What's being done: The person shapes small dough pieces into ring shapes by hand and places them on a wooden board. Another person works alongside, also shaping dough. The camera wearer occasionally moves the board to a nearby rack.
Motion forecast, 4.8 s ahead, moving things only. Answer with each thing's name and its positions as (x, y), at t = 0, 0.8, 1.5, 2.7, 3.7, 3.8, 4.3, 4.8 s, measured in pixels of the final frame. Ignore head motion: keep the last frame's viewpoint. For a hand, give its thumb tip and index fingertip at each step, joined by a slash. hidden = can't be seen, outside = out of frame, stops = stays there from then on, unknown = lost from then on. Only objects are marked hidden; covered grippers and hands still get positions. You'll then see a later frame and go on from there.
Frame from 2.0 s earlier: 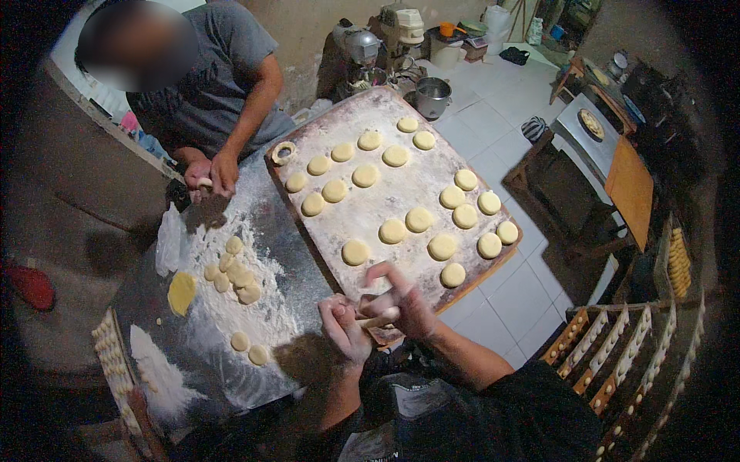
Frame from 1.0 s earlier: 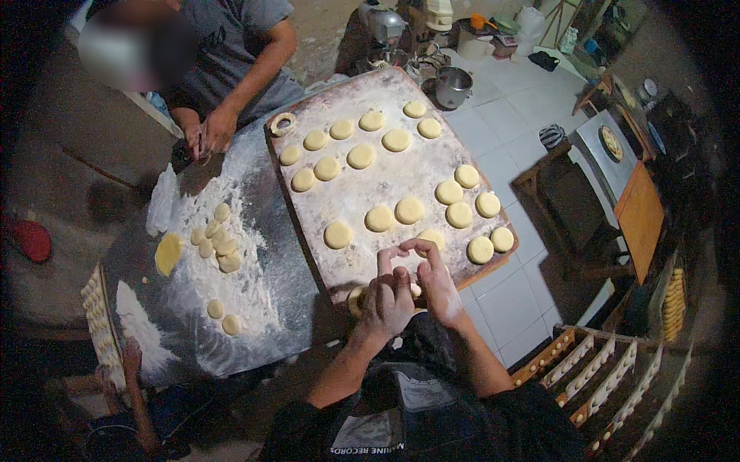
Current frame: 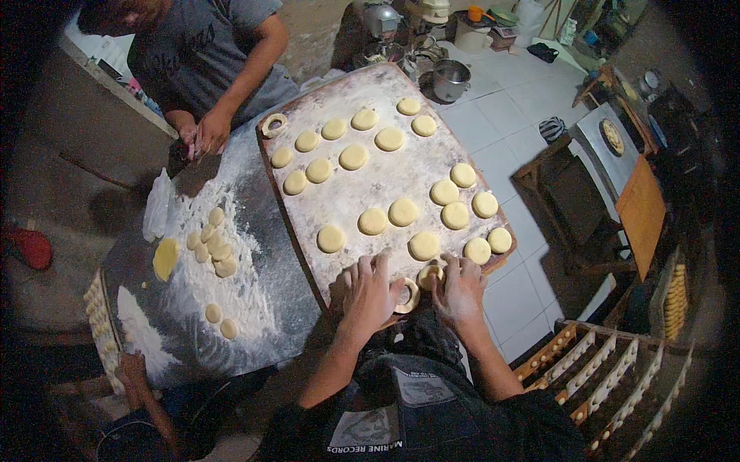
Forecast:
dough ring: (404, 296) (404, 296) (404, 296) (404, 296) hidden hidden (395, 277) (392, 284)
dough piece: (431, 277) (263, 287) (208, 318) (303, 307) (440, 262) (439, 262) (437, 266) (435, 271)
dough disc: (424, 245) (266, 319) (254, 326) stops
left hand: (402, 279)/(389, 250) (273, 313)/(267, 308) (216, 321)/(216, 313) (277, 292)/(286, 290) (430, 272)/(417, 233) (431, 272)/(416, 234) (388, 286)/(380, 251) (447, 222)/(432, 207)
right hand: (433, 280)/(443, 256) (269, 287)/(267, 277) (212, 321)/(209, 303) (285, 301)/(293, 272) (443, 267)/(463, 231) (442, 267)/(462, 232) (406, 281)/(412, 244) (477, 257)/(485, 242)

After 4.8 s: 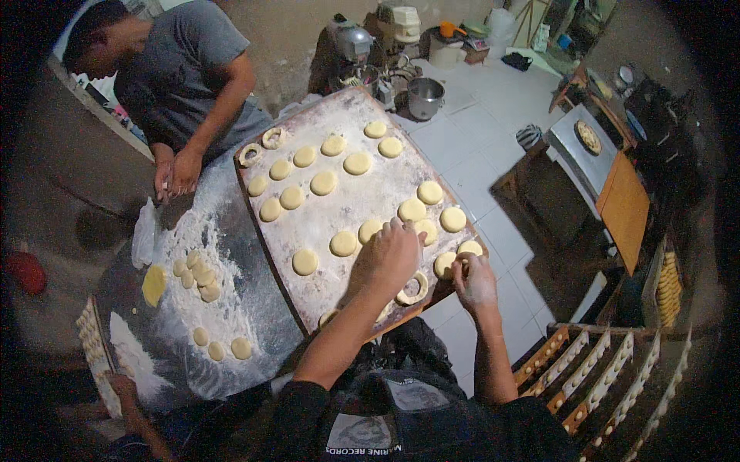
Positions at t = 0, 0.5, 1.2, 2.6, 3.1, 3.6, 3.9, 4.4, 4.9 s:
dough piece: (447, 266) (446, 265) (214, 299) (235, 325) (311, 295) (300, 270) (308, 278) (307, 298) (307, 298)
dough disc: (424, 232) (374, 244) (191, 305) stops
dough disc: (304, 262) (304, 262) (304, 262) (304, 262) (304, 262) (304, 262) (304, 262) (308, 242) (191, 307)
dough piece: (343, 243) (343, 243) (343, 243) (343, 243) (343, 243) (343, 243) (343, 243) (343, 238) (239, 288)
left hand: (421, 241)/(406, 227) (380, 244)/(367, 230) (207, 311)/(193, 306) (218, 307)/(230, 303) (301, 277)/(307, 273) (299, 264)/(279, 260) (316, 294)/(286, 269) (315, 245)/(301, 239) (212, 309)/(204, 305)
right hand: (453, 273)/(461, 258) (436, 269)/(439, 236) (224, 313)/(222, 300) (230, 311)/(227, 282) (316, 278)/(310, 257) (308, 266)/(319, 240) (327, 273)/(324, 247) (337, 239)/(346, 232) (245, 300)/(244, 289)

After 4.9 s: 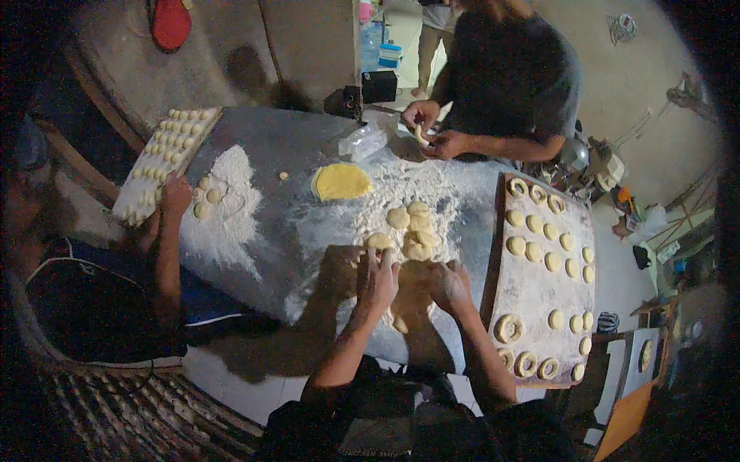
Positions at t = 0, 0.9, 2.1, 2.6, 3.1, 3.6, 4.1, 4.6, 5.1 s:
dough disc: (378, 244) hidden (402, 269) (402, 269) (402, 269) (402, 269) hidden hidden hidden
dough piece: (439, 271) (403, 284) (541, 329) (550, 308) (539, 321) (539, 325) stops
dough disc: (556, 320) (556, 320) (556, 320) (556, 320) (556, 320) (544, 297) (407, 244) hidden hidden
dough piece: (576, 323) (576, 323) (576, 323) (576, 323) (576, 323) (557, 301) (447, 262) (424, 258) (410, 262)
left hand: (394, 263)/(389, 254) (400, 289)/(402, 275) (534, 307)/(529, 297) (544, 302)/(536, 285) (533, 322)/(535, 296) (543, 306)/(543, 295) (410, 243)/(406, 235) (424, 267)/(417, 258) (406, 269)/(399, 250)
right hand: (429, 284)/(433, 274) (405, 280)/(422, 254) (532, 320)/(541, 299) (554, 309)/(566, 298) (549, 325)/(561, 314) (552, 303)/(559, 293) (441, 264)/(449, 253) (430, 269)/(443, 243) (414, 277)/(419, 244)

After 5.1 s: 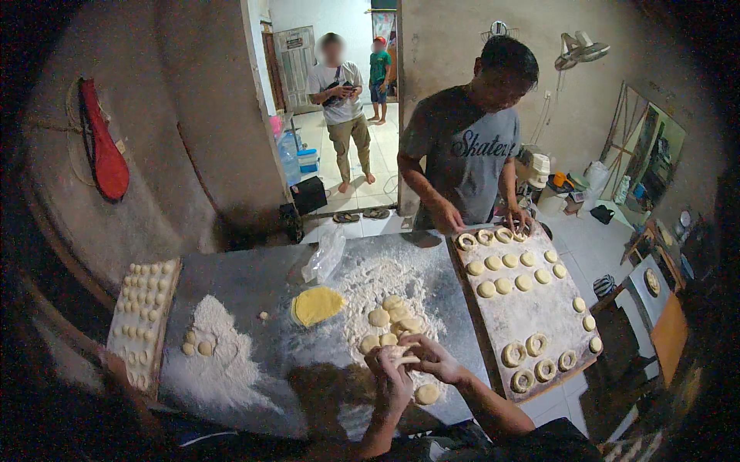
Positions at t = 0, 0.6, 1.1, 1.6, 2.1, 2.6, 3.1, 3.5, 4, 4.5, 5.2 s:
dough piece: (404, 356) (451, 356) (551, 348) (583, 326) (553, 334) (561, 335) (569, 336) stops
dough piece: (595, 344) (595, 344) (595, 344) (595, 344) (595, 344) (595, 341) (593, 331) (443, 320) (438, 343) (452, 367) (541, 348)
dough piece: (589, 322) (589, 322) (589, 322) (589, 322) (589, 322) (589, 322) (543, 321) (428, 359) hidden hidden hidden
left hand: (403, 362)/(390, 351) (450, 354)/(447, 350) (535, 337)/(533, 336) (577, 308)/(568, 310) (555, 326)/(543, 305) (577, 320)/(569, 310) (547, 325)/(539, 315) (426, 356)/(418, 348) (447, 352)/(439, 348) (450, 367)/(443, 359) (522, 344)/(519, 346)
right hand: (413, 366)/(404, 339) (470, 351)/(453, 335) (556, 332)/(545, 327) (593, 306)/(580, 298) (557, 329)/(563, 310) (594, 340)/(599, 333) (588, 331)/(588, 318) (444, 327)/(441, 318) (451, 348)/(452, 338) (463, 371)/(450, 351) (547, 337)/(535, 333)

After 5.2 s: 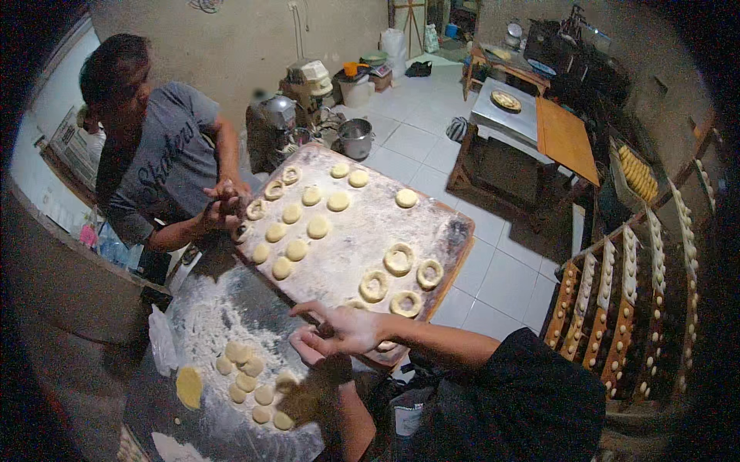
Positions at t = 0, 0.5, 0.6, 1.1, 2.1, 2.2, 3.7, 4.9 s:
dough piece: (323, 335) (447, 234) (454, 226) (445, 235) (461, 242) (461, 242) (461, 242) hidden
dough piece: (406, 198) (406, 198) (406, 198) (406, 198) (282, 336) (279, 334) (274, 367) (466, 220)
left hand: (307, 333)/(312, 330) (423, 226)/(419, 227) (435, 219)/(431, 219) (439, 251)/(418, 228) (310, 399)/(301, 397) (308, 398)/(301, 396) (270, 360)/(272, 355) (465, 225)/(444, 204)
right hand: (319, 320)/(312, 312) (432, 239)/(421, 215) (445, 222)/(431, 213) (449, 249)/(446, 212) (286, 332)/(278, 325) (285, 330)/(278, 323) (270, 346)/(257, 330) (469, 225)/(471, 205)

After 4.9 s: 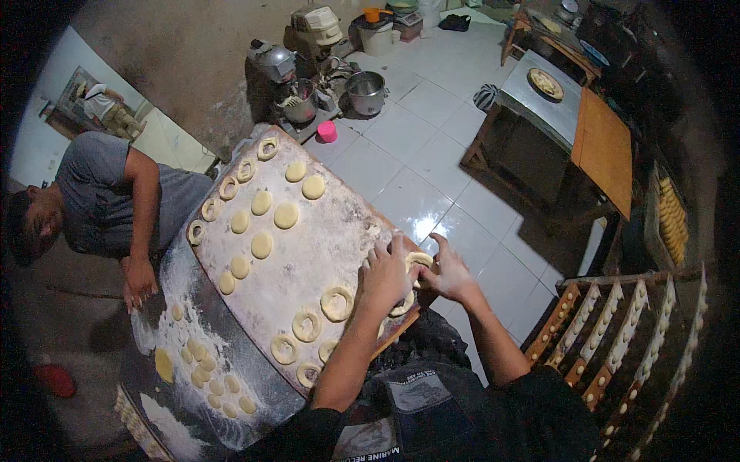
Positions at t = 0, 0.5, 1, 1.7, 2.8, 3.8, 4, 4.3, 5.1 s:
dough piece: hidden hidden (262, 364) (218, 394) (191, 386) (333, 296) (356, 256) (363, 272) (366, 280)
dough piece: (419, 264) (410, 271) (410, 282) stops
left hand: (417, 269)/(395, 236) (367, 281)/(345, 257) (253, 405)/(247, 402) (217, 402)/(216, 392) (195, 395)/(187, 390) (309, 285)/(312, 280) (330, 252)/(308, 241) (350, 286)/(322, 252) (334, 303)/(302, 272)
right hand: (422, 269)/(436, 236) (405, 261)/(408, 246) (252, 366)/(252, 356) (215, 408)/(198, 391) (189, 398)/(183, 379) (312, 284)/(313, 263) (354, 263)/(370, 226) (369, 281)/(361, 242) (366, 294)/(356, 260)

